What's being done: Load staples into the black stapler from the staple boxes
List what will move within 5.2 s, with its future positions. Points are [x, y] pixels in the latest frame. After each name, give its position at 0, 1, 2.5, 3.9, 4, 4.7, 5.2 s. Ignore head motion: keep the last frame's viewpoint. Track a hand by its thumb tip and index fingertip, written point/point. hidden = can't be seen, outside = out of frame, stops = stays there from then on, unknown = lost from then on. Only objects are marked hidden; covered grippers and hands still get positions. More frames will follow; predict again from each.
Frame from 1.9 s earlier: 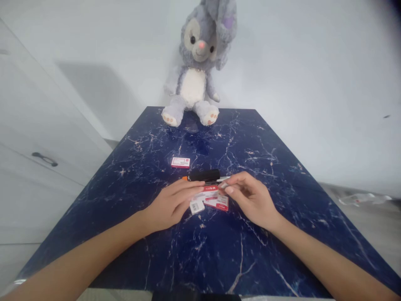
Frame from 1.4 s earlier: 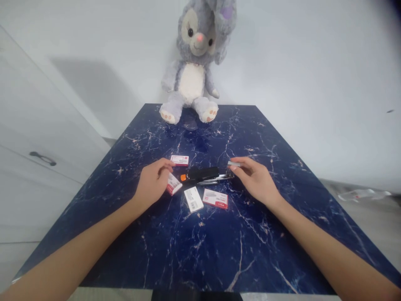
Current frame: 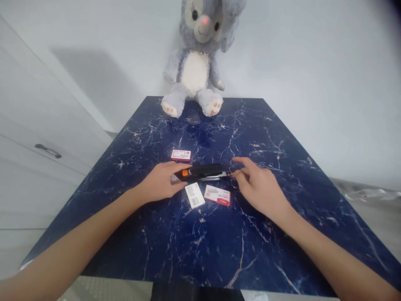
black stapler with orange button: [203, 172] [210, 174] [216, 177] stops
red and white staple box: [175, 178] hidden [205, 194] [200, 194] [197, 191] [198, 176] [202, 180]
red and white staple box: [217, 195] [217, 195] [217, 195] [217, 195] [217, 195] [231, 194] [235, 173]
white staple box with barcode: [195, 195] [195, 195] [195, 195] [195, 195] [195, 195] [195, 195] [209, 220]
left hand: [186, 182]/[192, 168] [190, 197]/[200, 177] [201, 197]/[210, 192] [200, 201]/[202, 191] [198, 197]/[199, 184] [191, 193]/[200, 176] [210, 233]/[218, 203]
right hand: [240, 172]/[233, 161] [218, 199]/[223, 195] [221, 200]/[211, 198] [221, 202]/[214, 194] [220, 200]/[214, 190] [235, 207]/[230, 192] [230, 188]/[241, 171]

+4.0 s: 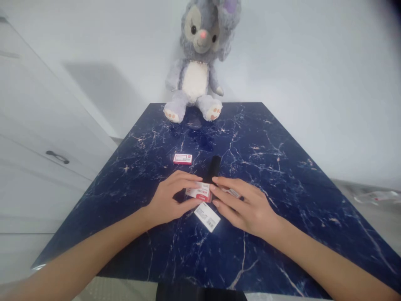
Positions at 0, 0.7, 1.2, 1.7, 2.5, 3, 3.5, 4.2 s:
red and white staple box: [199, 191] [200, 178] [204, 182] stops
red and white staple box: [234, 193] [231, 194] [234, 174] [226, 171] [207, 162] [201, 161] hidden hidden
white staple box with barcode: [207, 217] [207, 217] [211, 220] [204, 182] [204, 186] [201, 184] [230, 136] [208, 147]
red and white staple box: [182, 159] [182, 159] [182, 159] [182, 159] [173, 160] [181, 169] [203, 160] [192, 169]
left hand: [199, 197]/[200, 185] [193, 195]/[201, 178] [212, 232]/[219, 203] [203, 194]/[206, 170] [178, 163]/[173, 158] [178, 182]/[181, 171] [204, 171]/[210, 156] [195, 181]/[192, 162]
right hand: [220, 200]/[213, 190] [236, 208]/[231, 193] [230, 188]/[240, 173] [222, 186]/[230, 170] [204, 172]/[211, 164] [199, 195]/[201, 181] [231, 145]/[234, 135] [205, 153]/[209, 145]

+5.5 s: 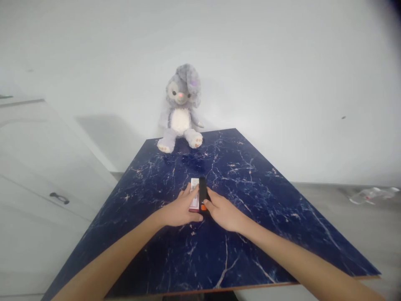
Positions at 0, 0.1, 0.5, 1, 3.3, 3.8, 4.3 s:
black stapler with orange button: [203, 194] [203, 194] [216, 190] [263, 163] [262, 170] stops
white staple box with barcode: [195, 183] [198, 183] [208, 181] [249, 161] [245, 165] stops
red and white staple box: [194, 202] [198, 200] [207, 194] [256, 168] [252, 173] stops
right hand: [206, 200]/[199, 187] [205, 199]/[199, 187] [219, 195]/[212, 185] [264, 165]/[264, 160] unknown

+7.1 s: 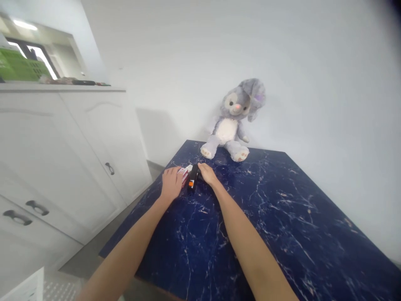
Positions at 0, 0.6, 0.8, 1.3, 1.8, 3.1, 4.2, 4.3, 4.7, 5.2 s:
silver strip of staples: hidden hidden hidden [207, 178] [216, 169] [212, 173] stops
left hand: [181, 173]/[183, 168] [192, 183]/[187, 169] [192, 185]/[189, 173] [194, 188]/[190, 180] [182, 177]/[179, 175] [184, 181]/[182, 174] [172, 176]/[177, 168] [172, 179]/[178, 167] [177, 178]/[180, 170] [176, 177]/[179, 170]
right hand: [199, 162]/[196, 169] [217, 164]/[210, 163] [212, 170]/[207, 168] [210, 179]/[208, 178] [219, 167]/[216, 170] [215, 169]/[215, 173] stops

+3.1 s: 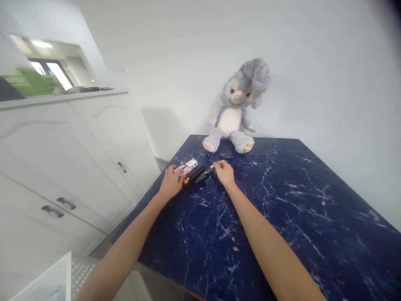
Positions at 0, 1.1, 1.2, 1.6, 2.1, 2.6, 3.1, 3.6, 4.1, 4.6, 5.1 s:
red and white staple box: [182, 170] [175, 168] [176, 167] [180, 169] [180, 168] [174, 167] [177, 166] [178, 165] [179, 169] [185, 171] [185, 171]
silver strip of staples: [212, 166] [213, 166] [214, 165] [212, 166] [213, 166] [211, 168] [211, 169] [211, 168] [208, 161] [197, 166] [195, 166]
left hand: [184, 176]/[183, 169] [172, 172]/[177, 164] [172, 174]/[177, 163] [176, 173]/[179, 165] [175, 172]/[179, 165] [171, 171]/[171, 165] [172, 168]/[173, 163] [174, 169]/[174, 163] [177, 169]/[175, 167] [181, 172]/[179, 170] [181, 171]/[180, 169]
right hand: [215, 163]/[216, 166] [216, 162]/[217, 166] [218, 162]/[218, 166] [215, 162]/[216, 165] [215, 163]/[216, 166] [215, 163]/[215, 167] [214, 164]/[214, 167] [213, 164]/[214, 168] [211, 159]/[211, 161] [199, 165]/[200, 168] [199, 166]/[197, 167]

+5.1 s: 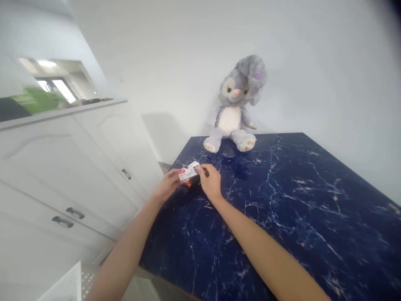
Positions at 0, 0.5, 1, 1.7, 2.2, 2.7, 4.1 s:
red and white staple box: [187, 174] [185, 173] [187, 174] [191, 170] [188, 171] [186, 169] [192, 168]
right hand: [201, 168]/[199, 169] [200, 169]/[198, 172] [196, 170]/[198, 169] [201, 169]/[198, 165] stops

